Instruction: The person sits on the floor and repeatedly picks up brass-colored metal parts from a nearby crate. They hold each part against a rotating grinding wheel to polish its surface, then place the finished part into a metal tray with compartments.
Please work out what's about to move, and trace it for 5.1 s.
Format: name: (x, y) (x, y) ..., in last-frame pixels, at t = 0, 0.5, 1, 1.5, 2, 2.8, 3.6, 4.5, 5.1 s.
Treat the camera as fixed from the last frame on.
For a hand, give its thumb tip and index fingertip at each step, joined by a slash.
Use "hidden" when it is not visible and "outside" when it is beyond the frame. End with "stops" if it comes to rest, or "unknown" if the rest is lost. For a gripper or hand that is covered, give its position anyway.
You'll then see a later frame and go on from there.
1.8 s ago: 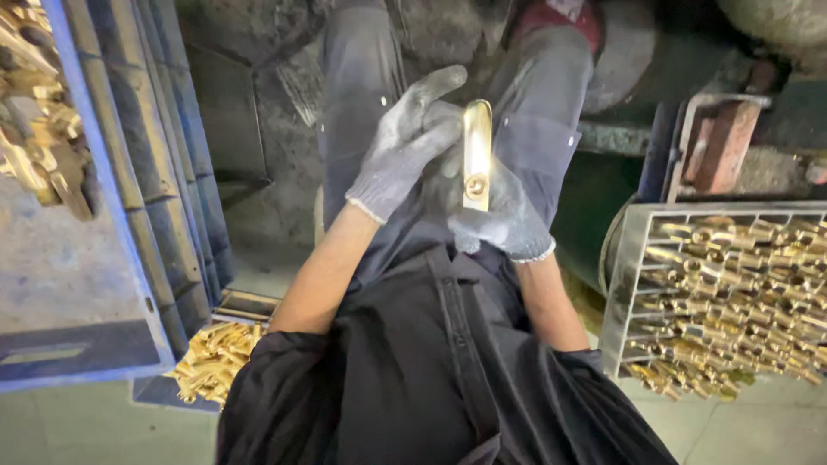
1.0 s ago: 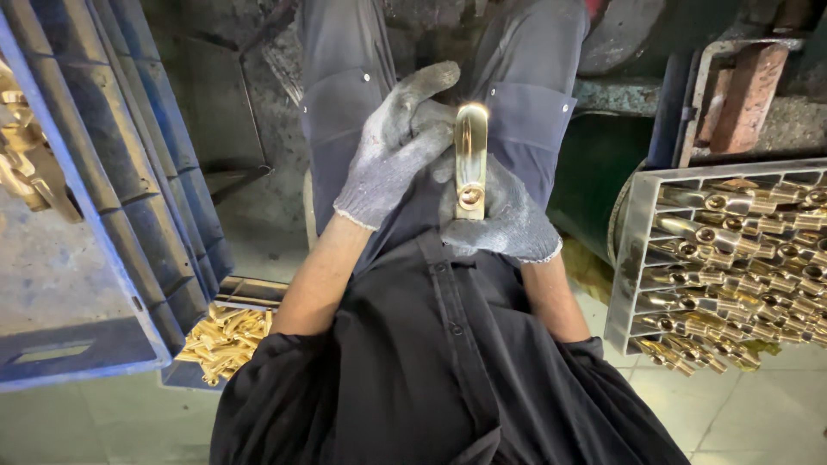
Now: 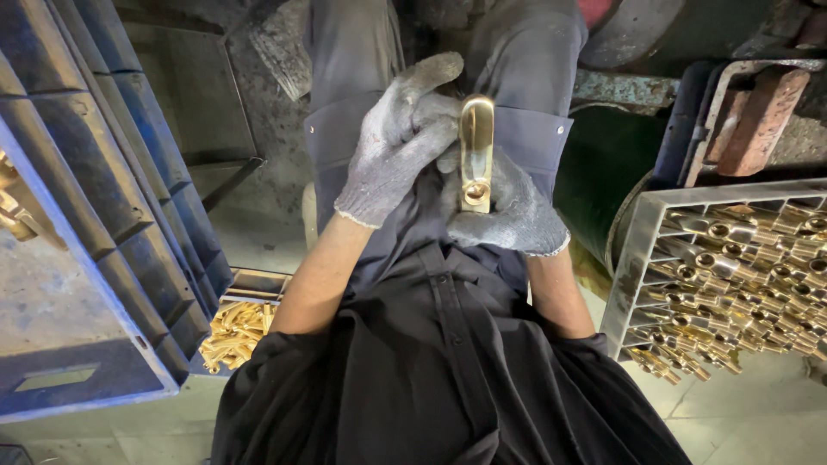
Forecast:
polished brass tap body: (477, 155) (469, 142) (458, 72) (450, 10) outside (442, 7) (451, 148) (446, 78) (421, 52)
left hand: (448, 129)/(450, 67) (434, 74)/(439, 27) (408, 49)/(389, 6) outside outside (407, 5)/outside (405, 78)/(436, 52) (407, 13)/(465, 53) (386, 5)/(435, 8)
right hand: (455, 231)/(447, 165) (507, 162)/(485, 121) (504, 47)/(492, 39) outside outside (477, 10)/outside (485, 196)/(471, 147) (439, 118)/(434, 98) (409, 75)/(408, 77)

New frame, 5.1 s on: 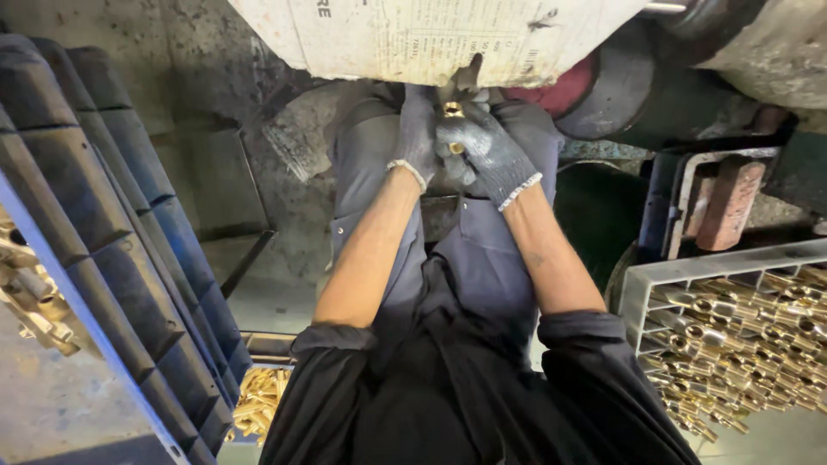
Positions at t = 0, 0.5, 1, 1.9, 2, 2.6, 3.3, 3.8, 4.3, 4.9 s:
polished brass tap body: (454, 106) (468, 151) (577, 270) (702, 375) (711, 383) hidden hidden hidden hidden hidden
polished brass tap body: hidden hidden hidden hidden hidden hidden (745, 406) (603, 264) (552, 271) (544, 273)
left hand: (419, 66)/(463, 66) (438, 99)/(466, 105) (566, 221)/(570, 219) (478, 237)/(475, 223) (470, 233)/(467, 222) (469, 228)/(465, 221) (488, 233)/(485, 228) (573, 295)/(587, 255) (539, 266)/(552, 229) (526, 252)/(525, 238)
right hand: (447, 128)/(445, 129) (446, 196)/(443, 172) (593, 315)/(591, 278) unknown

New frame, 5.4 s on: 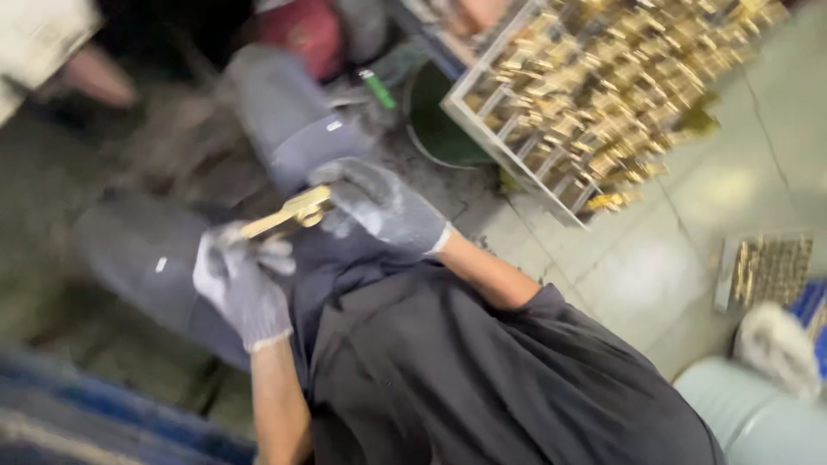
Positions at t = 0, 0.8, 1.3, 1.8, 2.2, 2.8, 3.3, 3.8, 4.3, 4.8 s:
polished brass tap body: (287, 213) (654, 109) hidden hidden hidden hidden hidden hidden hidden hidden
brass tap body with red marks: hidden hidden hidden hidden (640, 32) (349, 197) (332, 214) (331, 221) stops
left hand: (237, 231)/(249, 229) (310, 207)/(325, 207) (313, 206)/(328, 207) (326, 205)/(338, 206) (342, 202)/(350, 193) (307, 231)/(290, 192) (280, 223)/(271, 208) (272, 213)/(270, 195) (277, 215)/(267, 186) (279, 212)/(268, 186)
right hand: (335, 190)/(322, 187) (688, 98)/(680, 109) (640, 101)/(632, 92) unknown

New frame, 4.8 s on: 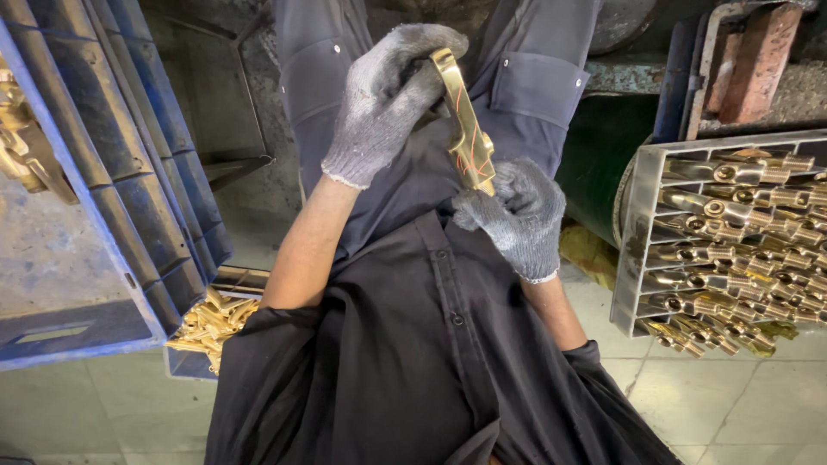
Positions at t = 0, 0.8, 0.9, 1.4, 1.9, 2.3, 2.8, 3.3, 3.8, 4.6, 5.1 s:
brass tap body with red marks: (465, 121) (472, 125) (477, 129) (478, 128) (477, 127) (471, 131) (468, 121) (447, 124) (408, 22) outside outside
left hand: (438, 72)/(453, 40) (474, 59)/(469, 46) (485, 59)/(470, 49) (450, 40)/(459, 65) (444, 46)/(455, 58) (451, 50)/(463, 55) (444, 83)/(455, 35) (434, 70)/(454, 43) outside outside outside
right hand: (471, 191)/(481, 178) (501, 187)/(462, 193) (505, 186)/(463, 199) (512, 182)/(475, 196) (512, 180)/(478, 188) (506, 185)/(467, 195) (482, 179)/(485, 161) (449, 207)/(439, 137) (402, 62)/(399, 53) outside (377, 2)/outside

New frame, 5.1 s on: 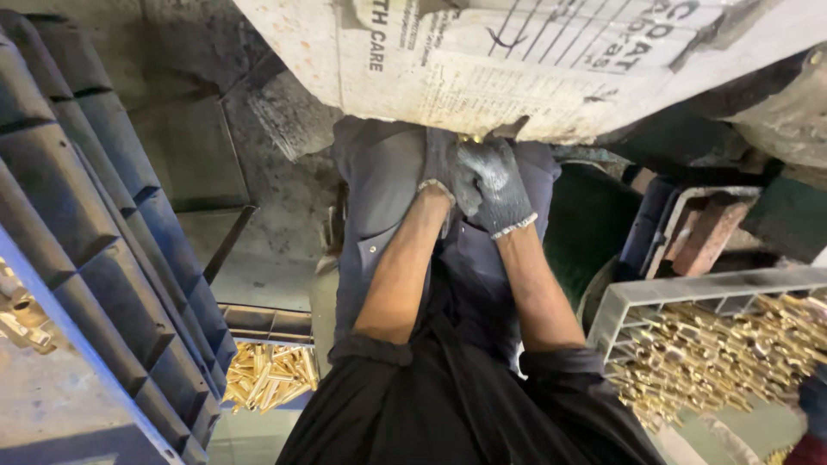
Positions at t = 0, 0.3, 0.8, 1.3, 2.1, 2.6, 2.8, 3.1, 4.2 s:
brass tap body with red marks: (470, 137) (465, 127) (507, 251) (542, 246) (503, 253) (458, 124) (453, 124) (453, 123) (507, 237)
left hand: (457, 111)/(468, 107) (442, 104)/(458, 105) (492, 210)/(511, 187) (506, 248)/(512, 224) (484, 186)/(505, 197) (412, 69)/(460, 78) (410, 73)/(451, 68) (414, 77)/(438, 63) (474, 213)/(489, 180)
right hand: (457, 175)/(469, 172) (459, 145)/(460, 146) (506, 326)/(487, 238) (536, 267)/(531, 222) (488, 294)/(506, 255) (452, 128)/(462, 122) (445, 136)/(449, 125) (444, 128)/(450, 117) (503, 257)/(536, 232)

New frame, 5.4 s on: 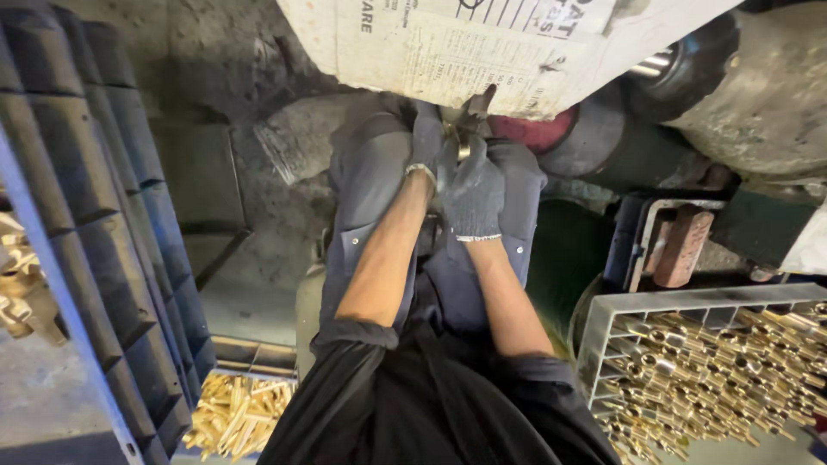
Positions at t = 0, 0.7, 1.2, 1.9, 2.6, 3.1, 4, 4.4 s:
brass tap body with red marks: (459, 139) (471, 124) (475, 228) (484, 235) (459, 126) (459, 111) (446, 115) (453, 110)
left hand: (431, 92)/(465, 89) (441, 86)/(460, 97) (447, 174)/(463, 174) (458, 181)/(470, 189) (410, 109)/(425, 112) (406, 88)/(427, 111) (394, 88)/(417, 114) (402, 85)/(420, 114)
right hand: (446, 152)/(464, 138) (458, 132)/(478, 123) (473, 257)/(490, 229) (477, 257)/(505, 235) (476, 137)/(487, 114) (480, 124)/(485, 102) (469, 125)/(471, 113) (474, 122)/(477, 112)

